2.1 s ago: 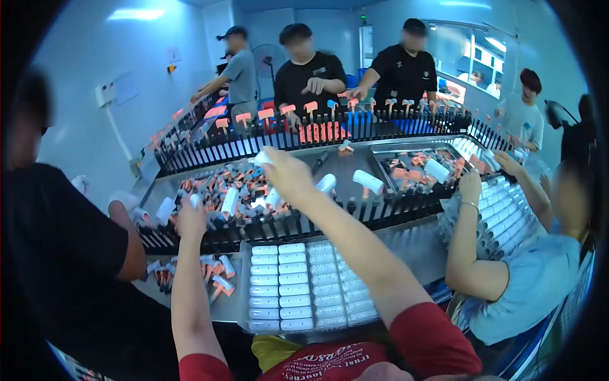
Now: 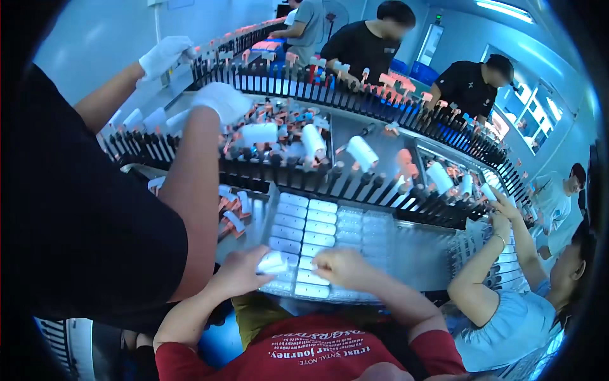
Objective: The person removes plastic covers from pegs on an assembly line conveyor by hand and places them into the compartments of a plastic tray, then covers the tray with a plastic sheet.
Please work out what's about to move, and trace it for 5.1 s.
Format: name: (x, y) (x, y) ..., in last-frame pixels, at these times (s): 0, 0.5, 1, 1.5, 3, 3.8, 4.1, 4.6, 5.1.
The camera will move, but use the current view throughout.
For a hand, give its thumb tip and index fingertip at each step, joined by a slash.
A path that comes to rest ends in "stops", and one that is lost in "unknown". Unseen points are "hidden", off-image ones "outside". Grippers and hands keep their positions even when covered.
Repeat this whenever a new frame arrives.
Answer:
white plastic cover: (315, 266) (309, 287) (306, 284) (307, 285) hidden hidden hidden hidden hidden
bunch of white plastic covers: (272, 263) (344, 124) (307, 130) (246, 201) (362, 223) (360, 231) (392, 211) (439, 165) (394, 143)
left hand: (274, 278)/(271, 252) (349, 137)/(333, 122) (307, 140)/(299, 125) (262, 209)/(253, 197) (365, 233)/(362, 225) (363, 234)/(362, 229) (394, 224)/(391, 209) (441, 174)/(432, 159) (400, 153)/(386, 141)
right hand: (315, 269)/(317, 261) (318, 299)/(316, 282) (310, 295)/(310, 268) (313, 295)/(317, 270) (389, 259)/(404, 243) (393, 257)/(402, 248) stops

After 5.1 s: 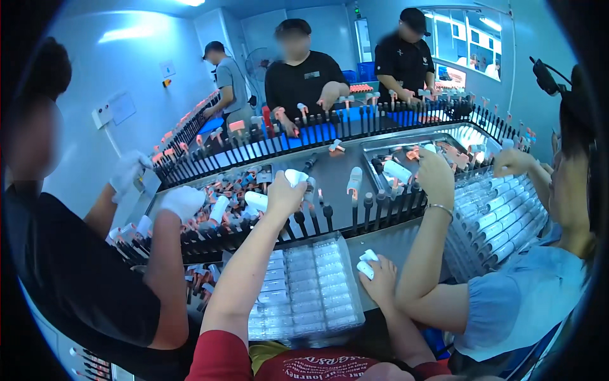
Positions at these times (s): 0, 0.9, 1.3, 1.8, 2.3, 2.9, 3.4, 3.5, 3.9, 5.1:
bunch of white plastic covers: (296, 177) (212, 267) (197, 236) (200, 201) (169, 212) hidden hidden hidden hidden hidden
bunch of white plastic covers: (367, 264) (268, 186) (231, 221) (295, 270) (284, 213) (208, 212) hidden hidden hidden hidden
bunch of white plastic covers: hidden hidden hidden hidden hidden hidden hidden hidden (306, 279) (385, 267)
left hand: (304, 183)/(289, 178) (223, 265)/(210, 252) (204, 239)/(198, 232) (200, 205)/(193, 199) (175, 218)/(169, 219) (174, 259)/(163, 252) (244, 304)/(240, 292) (248, 308)/(245, 293) (252, 312)/(250, 293) (344, 181)/(350, 167)
right hand: (363, 275)/(369, 263) (263, 189)/(278, 199) (230, 225)/(238, 220) (291, 276)/(300, 264) (282, 226)/(287, 219) (207, 215)/(212, 206) (204, 247)/(201, 228) (243, 257)/(244, 240) (301, 293)/(313, 271) (380, 268)/(384, 265)

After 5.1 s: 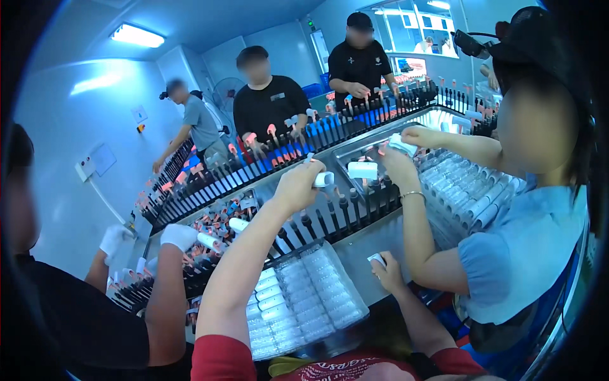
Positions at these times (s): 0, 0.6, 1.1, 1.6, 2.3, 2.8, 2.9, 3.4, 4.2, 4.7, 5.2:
bunch of white plastic covers: (323, 179) (268, 201) (236, 208) (197, 235) (203, 295) (248, 317) (248, 317) (220, 348) (203, 324) (249, 319) (254, 318)
left hand: (316, 188)/(320, 174) (267, 213)/(265, 199) (234, 220)/(230, 206) (199, 242)/(191, 233) (211, 292)/(203, 286) (257, 315)/(252, 310) (258, 316)/(251, 310) (219, 335)/(206, 326) (213, 317)/(206, 312) (260, 316)/(256, 311) (265, 315)/(260, 311)

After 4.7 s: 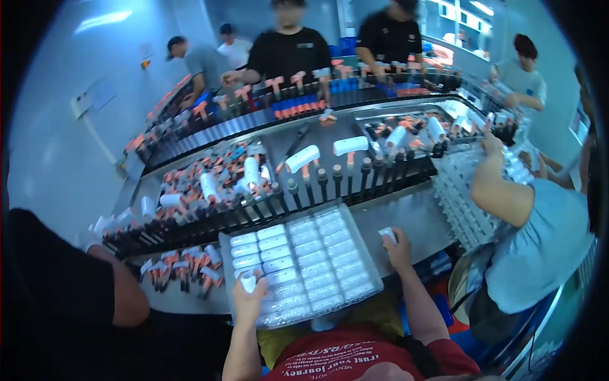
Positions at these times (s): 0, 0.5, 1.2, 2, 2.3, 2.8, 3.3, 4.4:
bunch of white plastic covers: (388, 235) (392, 237) (319, 256) (319, 220) (395, 223) stops
bunch of white plastic covers: (248, 282) (256, 282) (255, 267) (245, 260) (264, 272) (274, 268) stops
left hand: (263, 279)/(257, 273) (269, 279)/(262, 274) (254, 276)/(251, 262) (256, 263)/(246, 252) (276, 275)/(271, 266) (285, 270)/(279, 262) stops
right hand: (385, 236)/(389, 231) (390, 233)/(390, 233) (314, 265)/(314, 251) (318, 233)/(323, 216) (392, 219)/(392, 217) (392, 226)/(397, 222) (388, 230)/(393, 227) (391, 226)/(395, 220)

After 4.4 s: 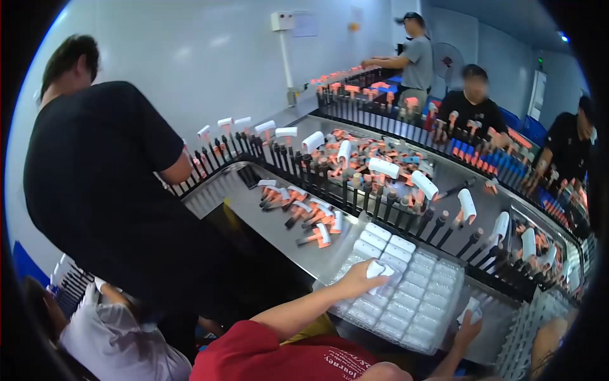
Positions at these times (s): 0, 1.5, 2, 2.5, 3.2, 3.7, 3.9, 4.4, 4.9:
bunch of white plastic covers: (471, 311) (464, 304) (462, 306) (464, 305) (467, 306) (460, 309) stops
bunch of white plastic covers: (379, 271) (510, 239) (519, 227) (480, 209) (344, 261) (385, 269) (387, 265) (382, 262) (374, 258)
left hand: (385, 278)/(384, 269) (507, 258)/(506, 232) (515, 240)/(513, 225) (478, 222)/(481, 202) (349, 268)/(349, 255) (374, 273)/(384, 262) (375, 275)/(382, 262) (375, 271)/(382, 257) (371, 255)/(374, 244)
right hand: (469, 312)/(474, 310) (457, 308)/(469, 304) (457, 309)/(467, 305) (457, 309)/(469, 304) (462, 310)/(472, 307) (454, 312)/(466, 309) stops

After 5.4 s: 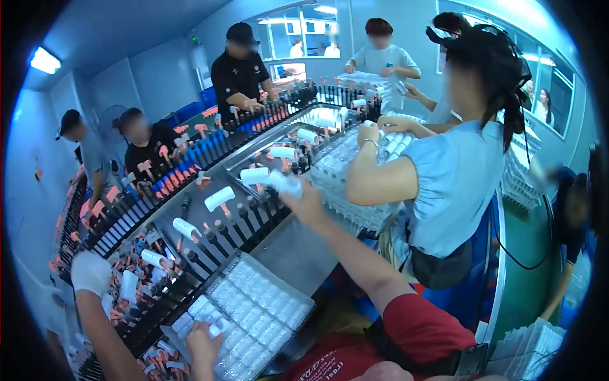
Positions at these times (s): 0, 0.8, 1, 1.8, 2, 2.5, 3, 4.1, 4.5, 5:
bunch of white plastic covers: (285, 184) (262, 200) (278, 215) (293, 245) (291, 247) (295, 236) (332, 109) (295, 141) (277, 153) (244, 186)
right hand: (285, 194)/(292, 179) (260, 210)/(264, 195) (276, 223)/(280, 211) (291, 254)/(297, 243) (289, 256)/(294, 244) (293, 242)/(296, 236) (319, 116)/(329, 117) (298, 149)/(303, 140) (277, 161)/(284, 151) (245, 198)/(250, 185)

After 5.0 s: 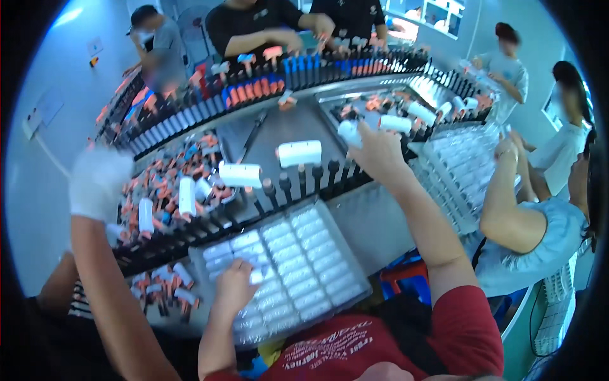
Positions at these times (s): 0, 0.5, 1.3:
bunch of white plastic covers: (350, 133) (289, 245) (321, 197)
bunch of white plastic covers: (257, 275) (219, 265) (218, 280)
left hand: (257, 288)/(249, 272) (230, 275)/(219, 264) (227, 285)/(225, 269)
right hand: (347, 148)/(358, 135) (288, 253)/(281, 234) (319, 215)/(325, 196)

